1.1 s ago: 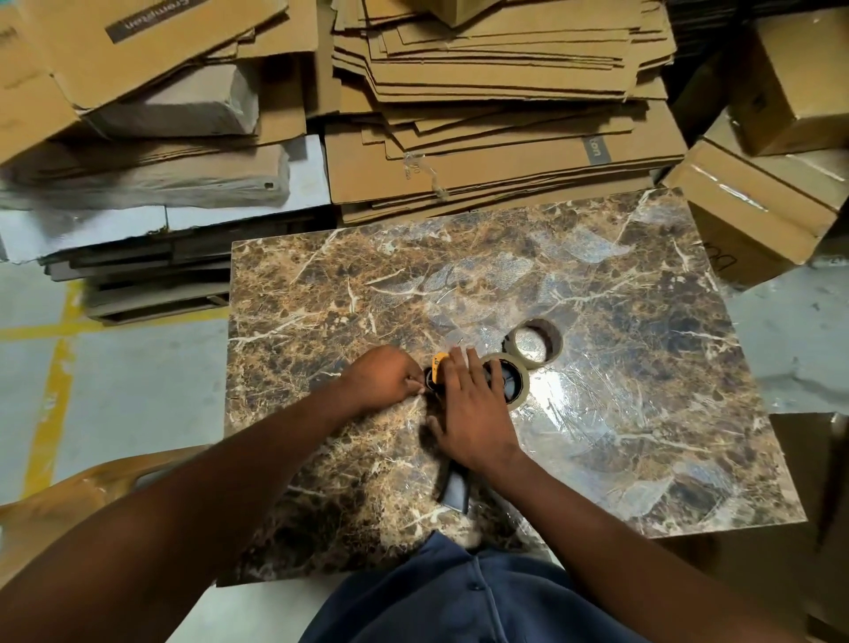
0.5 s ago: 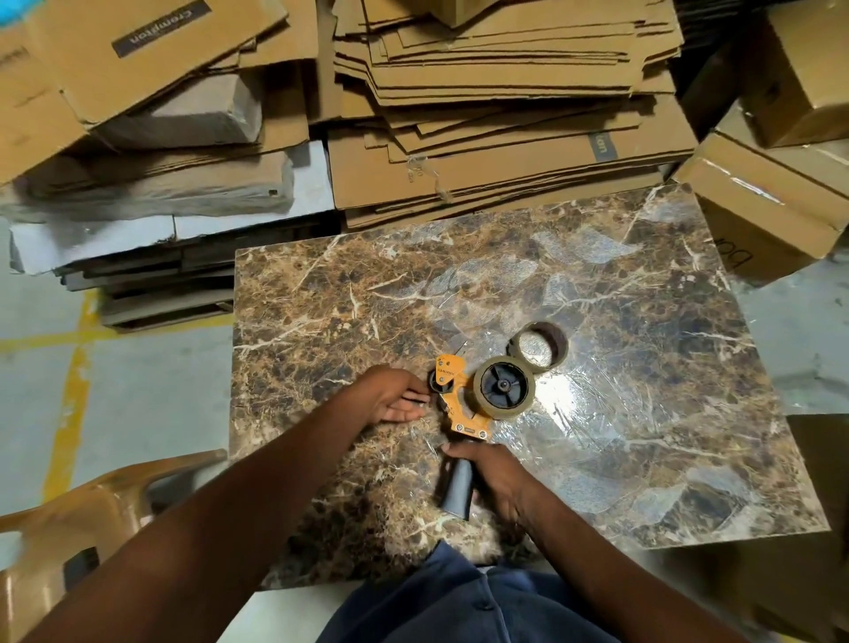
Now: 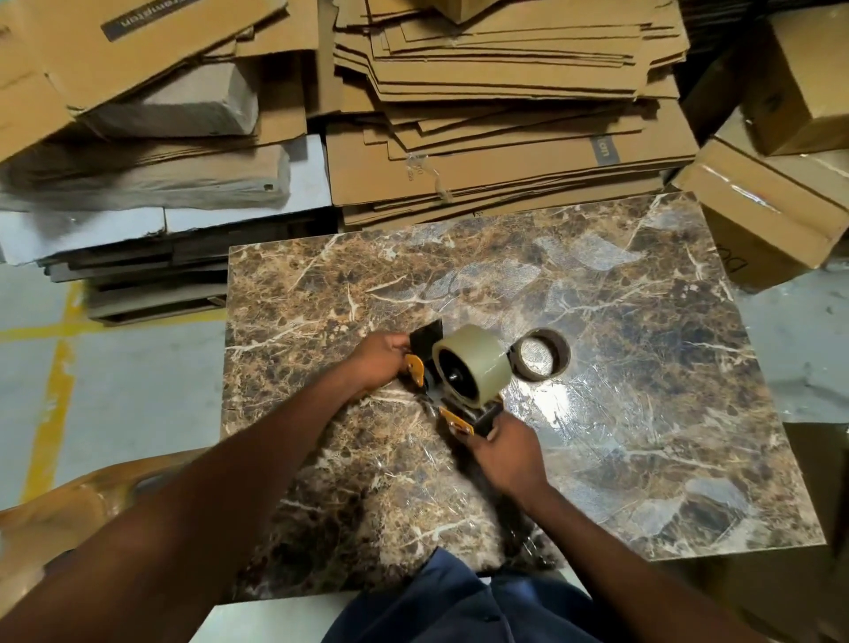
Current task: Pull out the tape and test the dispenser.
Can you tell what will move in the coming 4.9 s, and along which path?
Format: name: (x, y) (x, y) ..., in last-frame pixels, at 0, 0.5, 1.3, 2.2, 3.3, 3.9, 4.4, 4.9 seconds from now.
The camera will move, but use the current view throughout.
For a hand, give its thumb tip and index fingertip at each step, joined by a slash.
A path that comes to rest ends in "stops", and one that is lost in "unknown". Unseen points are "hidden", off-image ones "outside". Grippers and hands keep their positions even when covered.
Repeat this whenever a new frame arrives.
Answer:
orange tape dispenser with tape roll: (459, 379) (442, 352) (451, 360) (514, 432) (539, 467) (546, 429) (461, 382) (463, 387)
left hand: (409, 369)/(418, 358) (394, 308)/(407, 307) (405, 331)/(408, 308) (461, 401)/(466, 349) (469, 388)/(461, 352) (472, 365)/(468, 352) (437, 363)/(431, 346) (435, 376)/(415, 349)
right hand: (457, 429)/(468, 432) (464, 390)/(482, 398) (480, 406)/(492, 409) (543, 488)/(557, 494) (593, 519)/(604, 514) (583, 498)/(592, 501) (487, 428)/(517, 433) (486, 425)/(516, 407)

